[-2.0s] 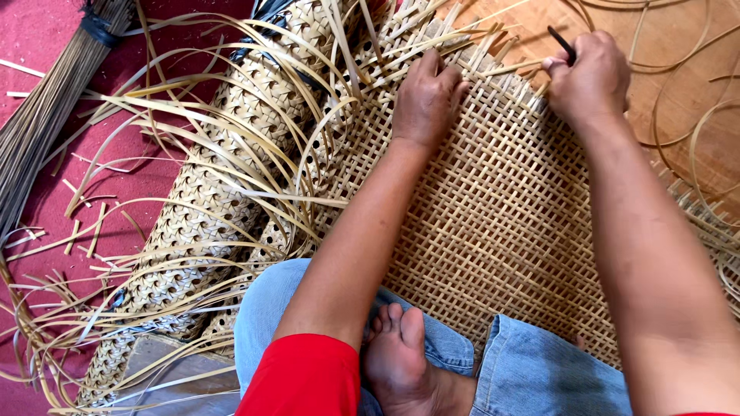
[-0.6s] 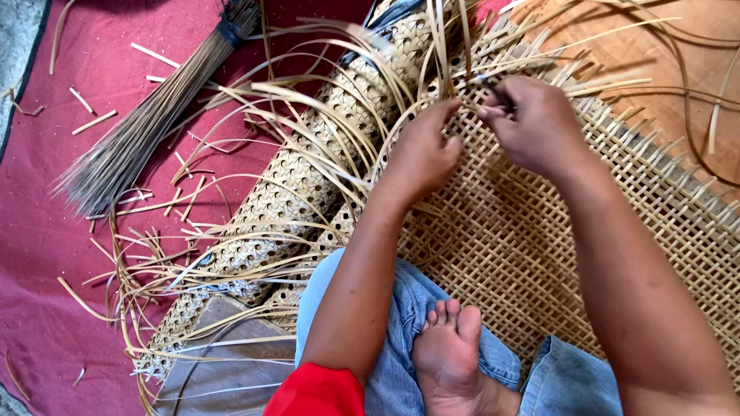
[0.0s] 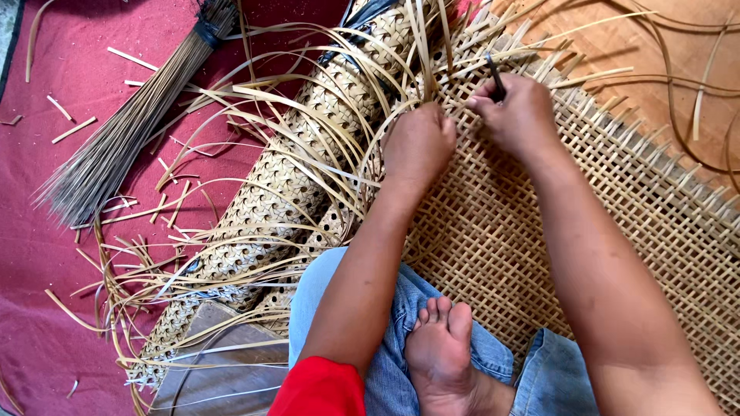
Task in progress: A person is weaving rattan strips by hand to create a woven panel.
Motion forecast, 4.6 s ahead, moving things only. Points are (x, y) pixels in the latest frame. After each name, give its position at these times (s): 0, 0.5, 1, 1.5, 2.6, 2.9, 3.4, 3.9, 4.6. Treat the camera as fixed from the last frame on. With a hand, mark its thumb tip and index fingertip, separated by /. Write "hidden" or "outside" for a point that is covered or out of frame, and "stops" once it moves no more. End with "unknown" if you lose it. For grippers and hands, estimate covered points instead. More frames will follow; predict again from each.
red-handled metal weaving tool: (498, 86) (456, 119) (558, 71) (569, 58) (464, 77) (502, 84) (583, 70) (661, 113) (512, 110)
thin rattan strip: (555, 37) (547, 40) (545, 40) (535, 39) (451, 87) (470, 87) (516, 81) (540, 97) (481, 106)
left hand: (450, 123)/(447, 137) (440, 130)/(435, 138) (431, 123)/(434, 140) (433, 117)/(434, 129) (445, 105)/(442, 110) (444, 104)/(436, 98) (444, 107)/(436, 93) (506, 128)/(491, 126) (460, 105)/(462, 95)
right hand: (472, 103)/(475, 108) (451, 127)/(446, 103) (464, 91)/(476, 86) (467, 80)/(488, 81) (458, 78)/(468, 83) (488, 88)/(497, 95) (562, 70)/(575, 83) (612, 104)/(619, 113) (480, 121)/(477, 110)

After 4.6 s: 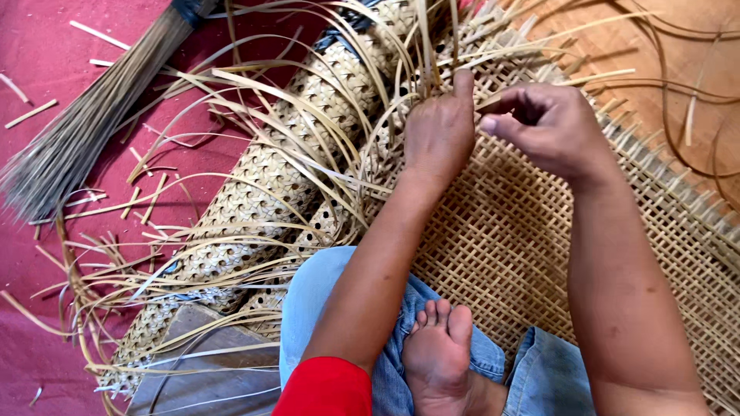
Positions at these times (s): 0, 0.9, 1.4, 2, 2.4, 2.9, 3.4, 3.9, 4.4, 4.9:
red-handled metal weaving tool: (520, 111) (474, 100) (478, 121) (489, 87) (478, 76) (540, 71) (677, 61) (514, 73) (593, 92) (615, 69)
thin rattan strip: (486, 104) (539, 43) (547, 40) (547, 40) (552, 41) (559, 40) (571, 61) (557, 38) (560, 34) (560, 33)
left hand: (462, 102)/(465, 92) (445, 103)/(445, 101) (462, 127)/(451, 119) (447, 109)/(450, 106) (447, 108)/(451, 105) (453, 88)/(457, 85) (502, 108)/(492, 100) (471, 100)/(478, 88) (464, 99)/(472, 99) (459, 105)/(470, 103)
right hand: (486, 121)/(483, 109) (471, 86)/(472, 84) (471, 123)/(462, 101) (486, 98)/(481, 76) (481, 97)/(474, 85) (523, 63)/(528, 74) (636, 40)/(636, 51) (493, 88)/(504, 90) (515, 69)/(531, 83) (504, 72)/(532, 67)

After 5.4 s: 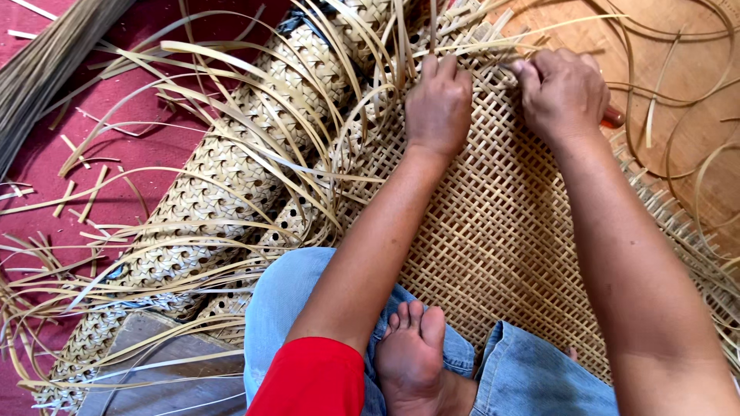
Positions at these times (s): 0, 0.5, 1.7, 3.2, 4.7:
red-handled metal weaving tool: (584, 104) (528, 74) (617, 69) (639, 112) (612, 361)
left hand: (461, 86)/(462, 87) (465, 77)/(466, 65) (491, 86)/(488, 83) (472, 154)/(484, 111) (268, 376)/(258, 350)
right hand: (513, 63)/(531, 83) (538, 67)/(524, 73) (515, 78)/(536, 77) (614, 103)/(632, 119) (555, 320)/(591, 296)

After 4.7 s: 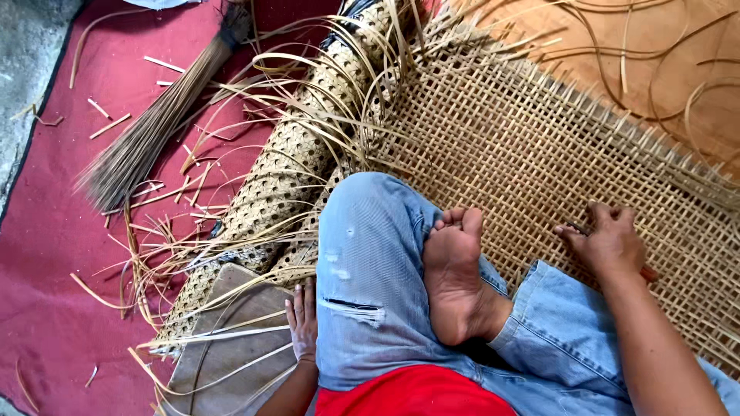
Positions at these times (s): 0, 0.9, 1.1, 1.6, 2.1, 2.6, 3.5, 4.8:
red-handled metal weaving tool: (613, 252) (549, 137) (480, 67) (468, 57) (449, 34) outside (436, 66) (515, 33)
left hand: (326, 311)/(317, 286) (312, 212)/(311, 201) (449, 114)/(449, 112) (432, 81)/(429, 82) (429, 51)/(432, 39) (467, 44)/(458, 56) (423, 69)/(418, 64) (413, 70)/(414, 64)
right hand: (555, 225)/(588, 205) (527, 141)/(534, 131) (460, 84)/(459, 76) (461, 52)/(447, 48) (464, 35)/(451, 36) outside/(512, 4) (435, 72)/(428, 59) (440, 43)/(454, 45)

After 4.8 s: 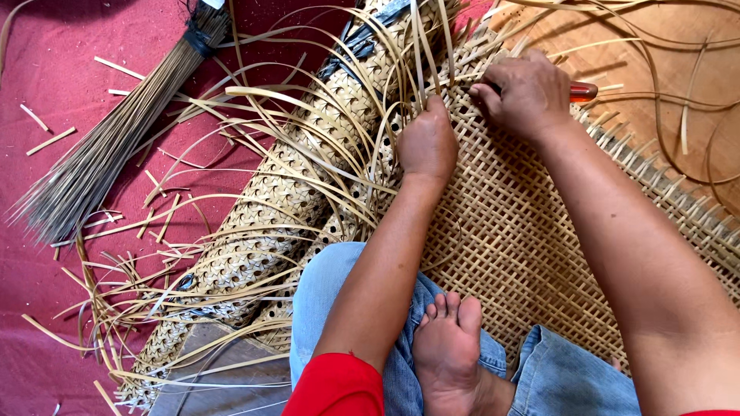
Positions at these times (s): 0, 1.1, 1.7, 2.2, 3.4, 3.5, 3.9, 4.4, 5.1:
red-handled metal weaving tool: (571, 91) (579, 75) (558, 94) (502, 100) (548, 83) (548, 86) (541, 87) (593, 96) (480, 119)
thin rattan strip: (555, 53) (512, 82) (537, 62) (519, 51) (524, 42) (524, 44) (523, 50) (535, 102) (549, 48)
left hand: (435, 117)/(436, 109) (446, 98)/(442, 93) (444, 106)/(442, 89) (428, 108)/(443, 95) (441, 94)/(443, 96) (441, 92)/(442, 97) (436, 111)/(447, 108) (532, 118)/(531, 110) (460, 105)/(459, 88)
right hand: (472, 89)/(488, 90) (561, 73)/(563, 79) (538, 75)/(545, 63) (483, 90)/(483, 84) (483, 92)/(490, 81) (489, 91)/(494, 86) (486, 86)/(509, 88) (542, 101)/(549, 103) (474, 117)/(469, 98)

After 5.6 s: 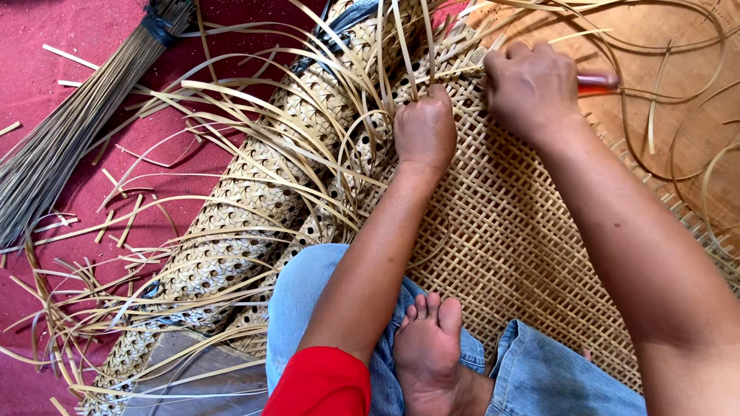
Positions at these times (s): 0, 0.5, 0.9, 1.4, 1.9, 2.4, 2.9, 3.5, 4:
red-handled metal weaving tool: (578, 80) (576, 76) (476, 85) (615, 42) (585, 106) (596, 67) (606, 73) (520, 79) (577, 55)
thin rattan strip: (549, 42) (538, 45) (484, 59) (529, 57) (532, 31) (535, 39) (534, 44) (523, 48) (528, 68)
left hand: (435, 103)/(439, 98) (446, 96)/(447, 89) (449, 91)/(447, 93) (460, 88)/(465, 69) (477, 91)/(478, 76) (468, 95)/(467, 83) (466, 87)/(468, 78) (472, 88)/(476, 77) (475, 82)/(474, 78)
right hand: (488, 70)/(501, 76) (483, 77)/(496, 77) (465, 80)/(473, 69) (591, 35)/(594, 50) (500, 68)/(528, 78) (491, 83)/(513, 81) (499, 73)/(521, 76) (503, 76)/(517, 58) (554, 61)/(558, 75)

